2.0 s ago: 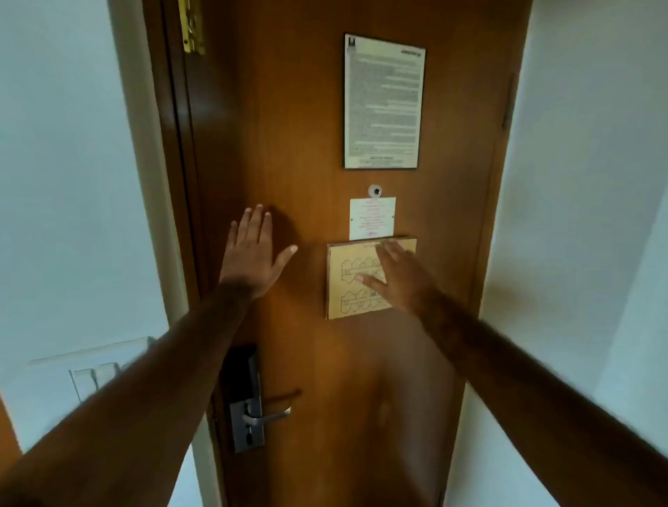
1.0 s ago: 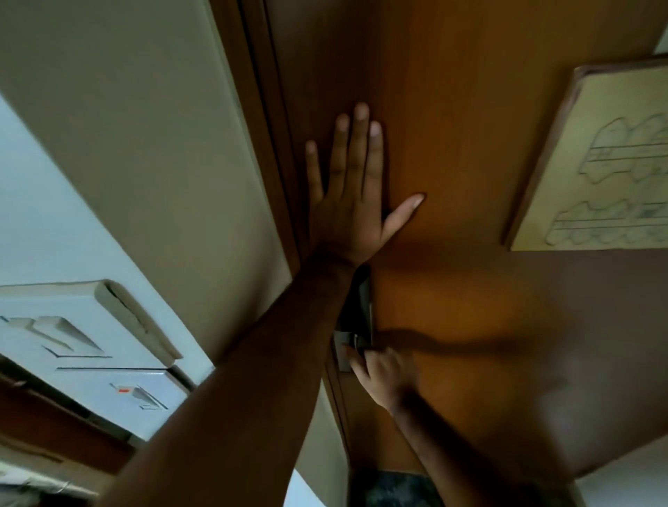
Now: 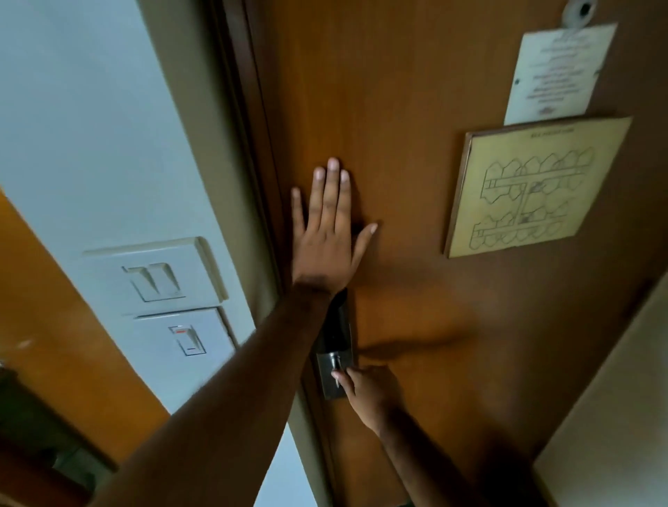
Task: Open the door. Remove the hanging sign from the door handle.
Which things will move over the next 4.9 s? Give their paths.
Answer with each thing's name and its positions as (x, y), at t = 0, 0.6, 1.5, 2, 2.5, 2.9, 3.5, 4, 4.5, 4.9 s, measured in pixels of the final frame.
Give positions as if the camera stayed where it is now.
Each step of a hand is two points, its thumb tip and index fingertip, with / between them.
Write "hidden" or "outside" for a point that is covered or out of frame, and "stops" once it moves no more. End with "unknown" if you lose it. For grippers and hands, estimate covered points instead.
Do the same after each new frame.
brown wooden door: (444, 251) (488, 230) outside outside outside outside outside outside outside outside
left hand: (372, 221)/(336, 173) (295, 321)/(262, 285) outside unknown
right hand: (334, 371)/(351, 389) (415, 388)/(441, 328) unknown

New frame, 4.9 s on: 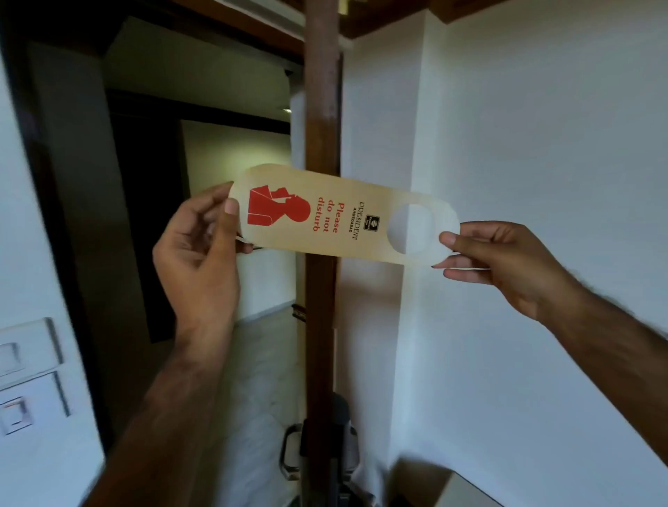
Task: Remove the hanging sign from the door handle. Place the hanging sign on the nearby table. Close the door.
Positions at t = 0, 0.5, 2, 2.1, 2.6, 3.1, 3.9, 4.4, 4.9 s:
brown wooden door: (322, 282) (322, 282) (322, 282) (322, 282) (322, 282) (322, 282) (318, 303) (266, 313) (227, 298)
do-not-disturb hanging sign: (342, 216) (509, 319) outside outside hidden hidden hidden hidden hidden
left hand: (226, 202)/(224, 185) (459, 314)/(452, 306) (467, 457)/(447, 430) (470, 421)/(449, 394) (496, 266)/(469, 239) (485, 209)/(456, 168) (334, 306)/(329, 246) (254, 292)/(251, 238) (191, 261)/(158, 230)
right hand: (446, 238)/(439, 242) (534, 342)/(545, 342) (506, 462)/(522, 444) (508, 426)/(522, 409) (537, 267)/(558, 239) (501, 243)/(510, 200) (351, 444)/(337, 380) (279, 422)/(273, 438) (182, 424)/(191, 410)

